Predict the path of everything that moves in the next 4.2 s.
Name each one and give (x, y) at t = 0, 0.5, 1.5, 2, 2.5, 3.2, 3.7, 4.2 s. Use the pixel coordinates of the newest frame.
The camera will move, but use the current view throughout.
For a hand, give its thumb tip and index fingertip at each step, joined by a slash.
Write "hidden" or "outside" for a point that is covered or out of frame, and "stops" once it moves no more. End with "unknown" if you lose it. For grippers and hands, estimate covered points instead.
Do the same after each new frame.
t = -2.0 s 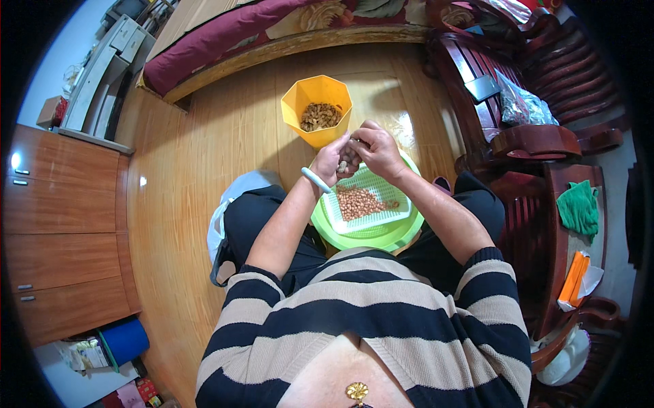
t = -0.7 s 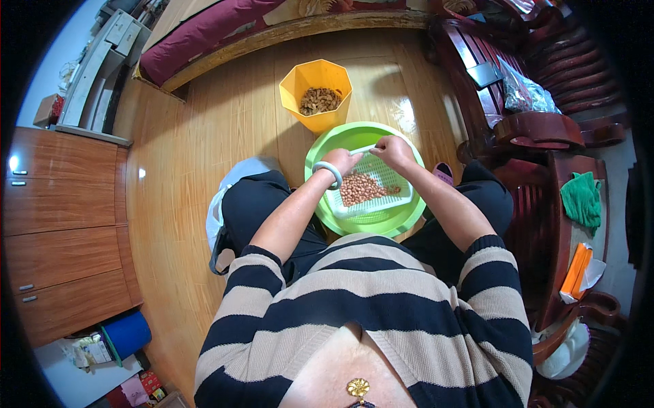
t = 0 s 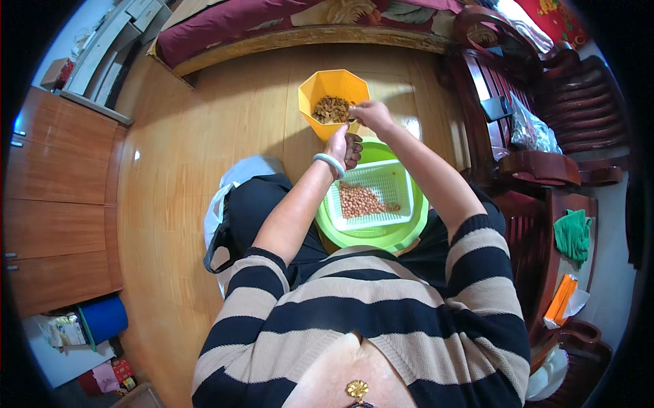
peanut pod: hidden (363, 135) (370, 130) (371, 131) (374, 138) (379, 151) (379, 153) (381, 148)
left hand: (349, 121)/(361, 139) (350, 115)/(371, 136) (367, 128)/(371, 135) (367, 126)/(372, 136) (372, 131)/(373, 147) (375, 166)/(361, 174) (375, 172)/(360, 176) (360, 180)/(358, 178)
right hand: (349, 109)/(352, 110) (362, 136)/(371, 137) (376, 133)/(375, 126) (374, 135)/(373, 129) (375, 138)/(375, 143) (381, 148)/(377, 154) (377, 153)/(378, 154) (382, 149)/(383, 151)

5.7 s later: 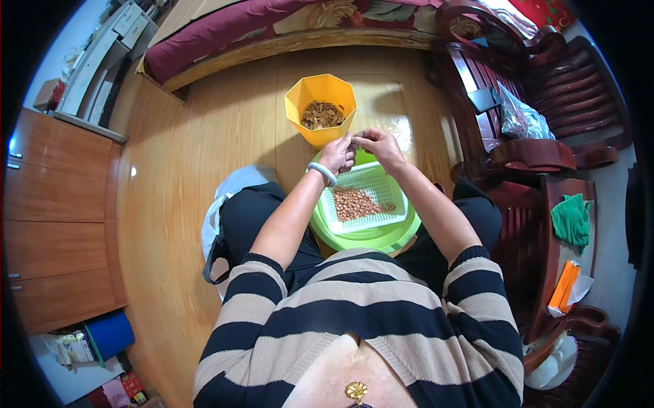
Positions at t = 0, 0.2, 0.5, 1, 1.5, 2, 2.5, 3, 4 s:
handful of peanuts: (347, 158) (351, 160) (353, 160) (345, 155) (337, 149) (330, 144) (350, 156) (349, 159) hidden
peanut pod: (353, 139) (359, 140) (357, 141) (366, 157) (371, 172) (338, 117) hidden hidden hidden
left hand: (350, 133)/(354, 144) (354, 135)/(358, 146) (353, 137)/(358, 147) (348, 148)/(350, 161) (338, 129)/(339, 139) (317, 116)/(342, 126) (352, 126)/(359, 141) (356, 127)/(359, 144) (362, 174)/(356, 181)
right hand: (355, 139)/(355, 138) (359, 141)/(361, 142) (360, 141)/(361, 143) (367, 158)/(371, 159) (369, 172)/(374, 173) (336, 119)/(339, 116) (357, 139)/(359, 136) (361, 135)/(363, 132) (368, 171)/(374, 171)

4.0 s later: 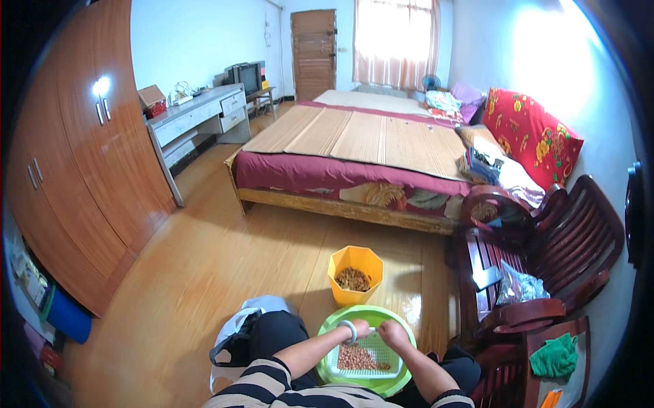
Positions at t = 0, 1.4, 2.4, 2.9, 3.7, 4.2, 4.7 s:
peanut pod: hidden (370, 300) hidden hidden hidden hidden (388, 325)
left hand: (373, 331)/(366, 335) (369, 295)/(371, 302) (380, 289)/(375, 309) (334, 283)/(335, 301) (292, 281)/(293, 298) (327, 310)/(325, 324) (365, 333)/(362, 333)
right hand: (379, 329)/(384, 331) (370, 301)/(374, 301) (380, 298)/(383, 301) (354, 300)/(356, 296) (287, 271)/(287, 275) (295, 276)/(297, 281) (385, 323)/(386, 325)

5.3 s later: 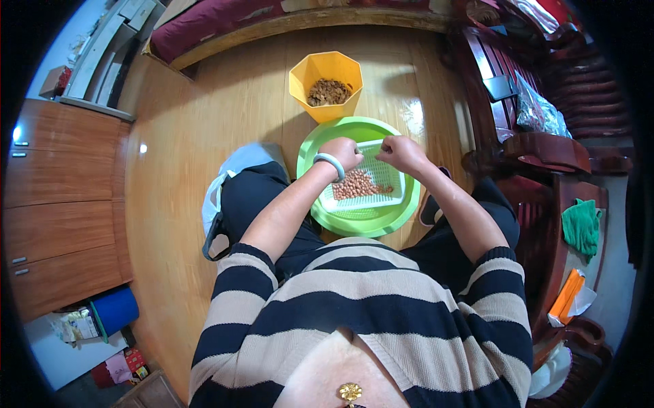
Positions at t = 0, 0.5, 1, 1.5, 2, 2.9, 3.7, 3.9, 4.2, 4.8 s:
handful of peanuts: hidden hidden (344, 126) (342, 121) (345, 127) (351, 137) hidden hidden hidden hidden
peanut pod: (379, 154) (347, 80) hidden hidden hidden hidden hidden hidden hidden hidden
peanut pod: hidden hidden (348, 110) (355, 96) (355, 115) (362, 117) (376, 153) (381, 153) hidden hidden
left hand: (361, 157)/(354, 155) (319, 75)/(330, 87) (341, 89)/(360, 105) (349, 98)/(352, 106) (353, 104)/(356, 123) (357, 107)/(363, 124) (329, 86)/(329, 96) (324, 88)/(327, 92) (325, 91)/(334, 96) (342, 89)/(361, 107)
right hand: (380, 156)/(387, 150) (346, 81)/(351, 77) (348, 113)/(349, 109) (359, 100)/(357, 96) (356, 114)/(358, 116) (367, 111)/(360, 115) (377, 152)/(377, 151) (379, 155)/(383, 151) (355, 121)/(365, 120) (354, 118)/(357, 114)

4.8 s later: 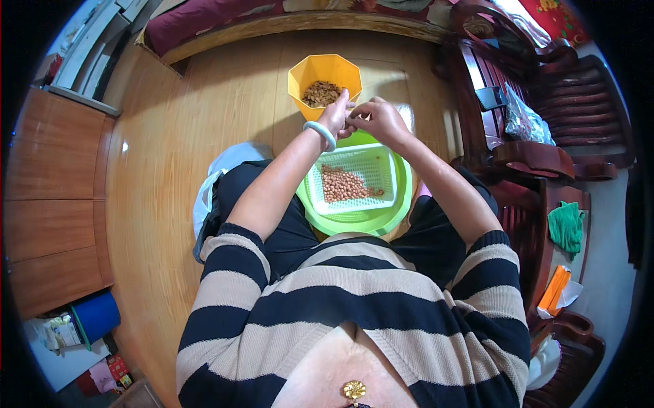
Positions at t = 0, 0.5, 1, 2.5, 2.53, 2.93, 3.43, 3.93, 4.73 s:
peanut pod: (349, 118) (354, 125) (355, 105) (362, 143) (364, 147) (360, 135) hidden hidden hidden
left hand: (343, 90)/(361, 109) (351, 99)/(366, 118) (349, 99)/(358, 110) (357, 153)/(344, 157) (354, 158)/(340, 158) (351, 125)/(337, 130) (313, 76)/(336, 89) (346, 95)/(358, 104) (357, 100)/(367, 114)
right hand: (355, 120)/(358, 116) (358, 131)/(360, 127) (361, 106)/(357, 103) (364, 140)/(363, 143) (365, 144)/(366, 145) (361, 136)/(369, 137) (333, 94)/(337, 93) (359, 99)/(359, 100) (363, 106)/(364, 104)

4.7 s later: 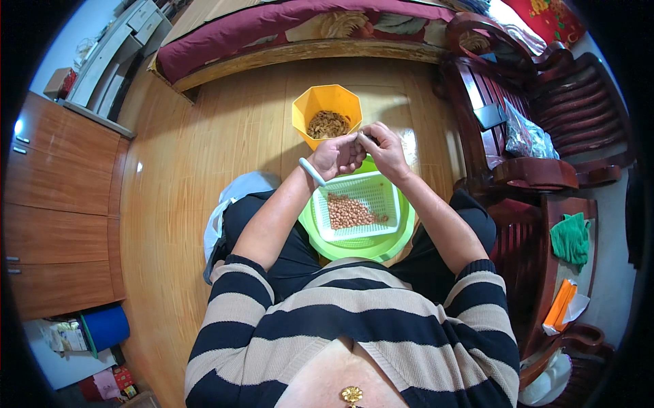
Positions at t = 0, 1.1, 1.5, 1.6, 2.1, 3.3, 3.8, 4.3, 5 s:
peanut pod: (360, 134) (360, 149) (362, 152) (360, 152) (359, 162) (376, 162) (368, 157) hidden hidden
left hand: (354, 132)/(363, 146) (357, 142)/(359, 160) (360, 144)/(363, 166) (360, 146)/(362, 166) (359, 152)/(362, 167) (360, 189)/(350, 188) (354, 167)/(352, 179) (320, 128)/(339, 134) (218, 203)/(224, 212)
right hand: (359, 138)/(361, 136) (356, 151)/(359, 157) (360, 154)/(365, 157) (360, 154)/(365, 158) (361, 158)/(361, 164) (370, 163)/(373, 170) (364, 160)/(367, 164) (386, 135)/(361, 140) (380, 151)/(367, 158)

